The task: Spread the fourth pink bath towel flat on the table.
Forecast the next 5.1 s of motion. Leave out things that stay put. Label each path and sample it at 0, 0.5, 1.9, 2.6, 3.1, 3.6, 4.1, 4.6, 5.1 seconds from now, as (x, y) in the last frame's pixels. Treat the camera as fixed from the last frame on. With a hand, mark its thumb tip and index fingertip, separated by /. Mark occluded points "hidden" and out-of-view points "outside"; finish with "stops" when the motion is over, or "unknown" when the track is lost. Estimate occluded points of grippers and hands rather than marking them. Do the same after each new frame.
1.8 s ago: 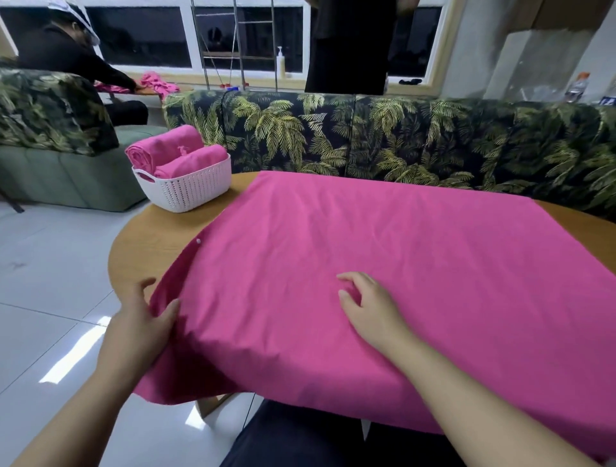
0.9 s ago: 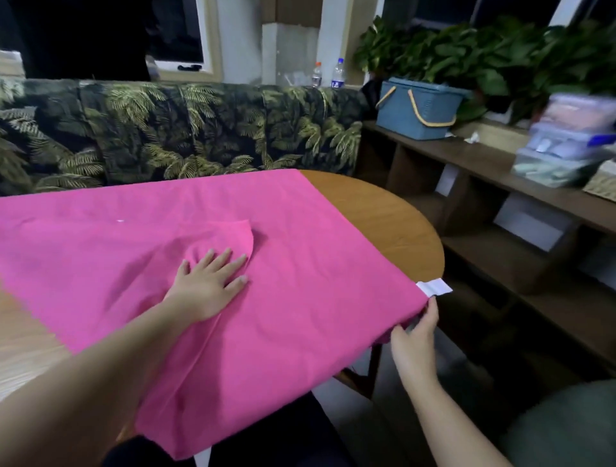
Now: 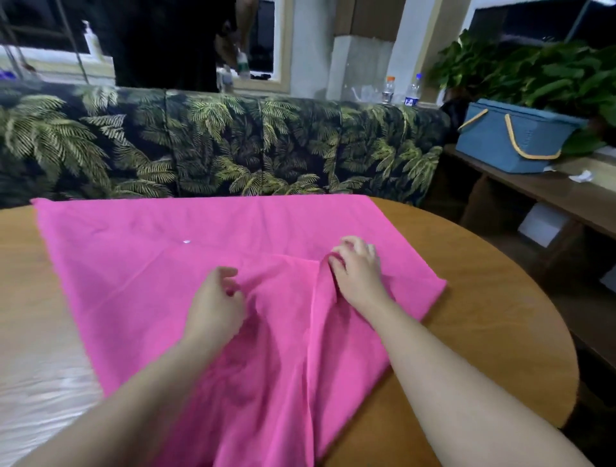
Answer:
large pink bath towel: (260, 308) (265, 292) (232, 333) (219, 363) (230, 278) (226, 292) (222, 340) (209, 379) (223, 302)
left hand: (232, 290)/(241, 269) (272, 243)/(276, 245) (168, 306)/(173, 278) (84, 276)/(140, 247) (161, 219)/(164, 203) (157, 246)/(165, 233) (125, 315)/(141, 287) (101, 374)/(129, 352) (20, 102)/(38, 112)
right hand: (332, 258)/(331, 256) (327, 269)/(331, 254) (296, 292)/(290, 272) (320, 240)/(308, 216) (296, 206)/(296, 199) (296, 241)/(293, 227) (313, 303)/(311, 278) (333, 333)/(323, 307) (364, 160)/(360, 155)

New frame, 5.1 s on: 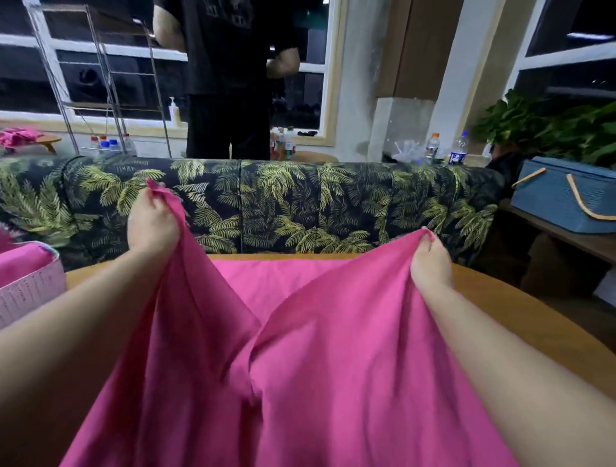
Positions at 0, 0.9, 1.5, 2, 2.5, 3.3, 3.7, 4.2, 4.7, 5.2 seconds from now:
large pink bath towel: (294, 371) (333, 324) (333, 293) (339, 301) (344, 297) (344, 302) (345, 304) (321, 307) (284, 311) (280, 312)
left hand: (154, 194)/(161, 197) (290, 260)/(286, 270) (297, 267)/(300, 266) (307, 255)/(306, 260) (304, 252)/(298, 258) (305, 251)/(303, 258) (300, 251)/(298, 255) (253, 277)/(259, 270) (213, 268)/(215, 259) (198, 242)/(200, 237)
right hand: (429, 235)/(422, 228) (465, 228)/(459, 247) (425, 260)/(423, 265) (428, 256)/(427, 261) (437, 258)/(435, 266) (427, 260)/(428, 267) (431, 261)/(431, 260) (368, 259)/(363, 258) (309, 274)/(315, 263) (308, 276)/(311, 262)

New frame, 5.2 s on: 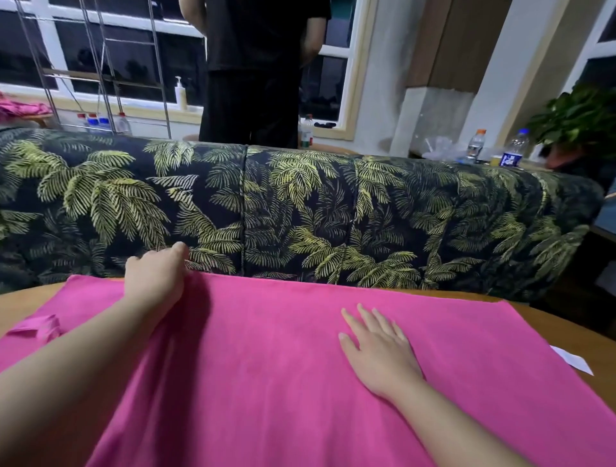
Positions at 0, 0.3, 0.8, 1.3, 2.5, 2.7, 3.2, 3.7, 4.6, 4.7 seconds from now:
large pink bath towel: (294, 376) (283, 379) (252, 394) (232, 403) (243, 387) (245, 389) (246, 391) (251, 391) (229, 407) (203, 432)
left hand: (177, 263)/(180, 254) (157, 264)/(154, 254) (74, 382)/(74, 328) (131, 326)/(107, 309) (74, 270)/(59, 269) (59, 274)/(53, 265) (72, 282)/(56, 272) (76, 276)/(57, 270) (69, 376)/(77, 331) outside
right hand: (341, 329)/(343, 302) (341, 331)/(342, 302) (257, 324)/(256, 289) (196, 329)/(203, 303) (191, 328)/(201, 301) (192, 330)/(200, 301) (192, 329)/(200, 301) (193, 329)/(201, 301) (201, 328)/(222, 299) (190, 345)/(201, 306)

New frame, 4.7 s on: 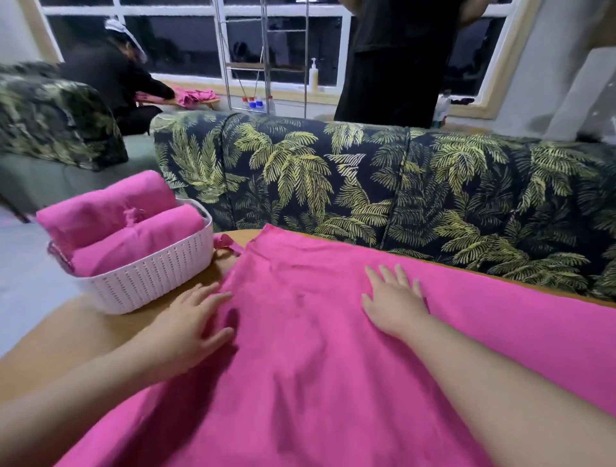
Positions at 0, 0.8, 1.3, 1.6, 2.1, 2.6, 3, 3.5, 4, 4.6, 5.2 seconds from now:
large pink bath towel: (375, 356) outside outside outside outside outside outside outside (326, 459) (368, 466) (418, 419)
left hand: (231, 334)/(231, 297) outside unknown
right hand: (360, 292)/(365, 265) (230, 408)/(244, 360) (230, 410)/(245, 359) (230, 410)/(244, 360) (230, 409)/(244, 361) (230, 411)/(244, 362) (229, 411)/(243, 362) (156, 404)/(171, 354) (135, 420)/(140, 372) (481, 396)/(496, 375) (533, 376)/(552, 352)

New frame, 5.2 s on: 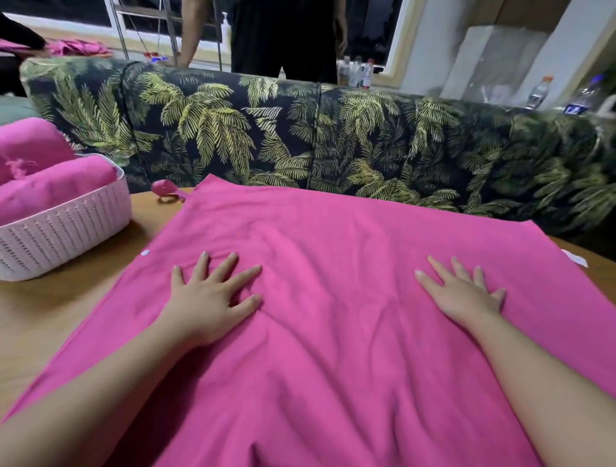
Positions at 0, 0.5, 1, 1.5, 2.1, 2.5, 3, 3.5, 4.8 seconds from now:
large pink bath towel: (337, 318) (349, 334) (307, 378) (272, 404) (271, 436) (300, 391) (327, 415) (361, 341) (396, 444)
left hand: (259, 298)/(262, 261) (142, 410)/(187, 325) outside outside outside outside outside (128, 404)/(123, 388) outside
right hand: (415, 271)/(429, 255) (337, 284)/(341, 268) (71, 422)/(102, 368) (61, 436)/(83, 368) (66, 432)/(87, 366) (64, 440)/(85, 370) outside (322, 385)/(331, 360) outside

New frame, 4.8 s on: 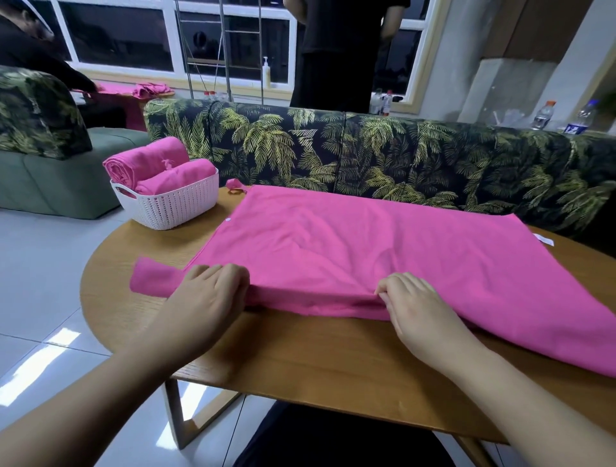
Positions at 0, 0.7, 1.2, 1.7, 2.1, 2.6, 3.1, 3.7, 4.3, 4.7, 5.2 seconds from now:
large pink bath towel: (375, 260) (373, 271) (372, 272) (381, 287) (375, 282) (380, 273) (384, 283) (392, 291) (388, 294) (404, 287) (450, 287)
left hand: (245, 282)/(241, 287) (261, 324)/(263, 312) (258, 309)/(249, 309) (262, 374)/(235, 381) (368, 320)/(367, 301) (378, 315)/(382, 292) (372, 310)/(375, 285) (355, 375)/(352, 365) (420, 334)/(407, 339) (536, 329)/(538, 309) (581, 340)/(576, 315)
right hand: (386, 295)/(378, 296) (351, 320)/(351, 315) (374, 324)/(375, 319) (387, 393)/(380, 388) (467, 373)/(454, 358) (472, 340)/(468, 335) (522, 400)/(533, 421) (528, 388)/(531, 392) (592, 401)/(575, 392) outside outside

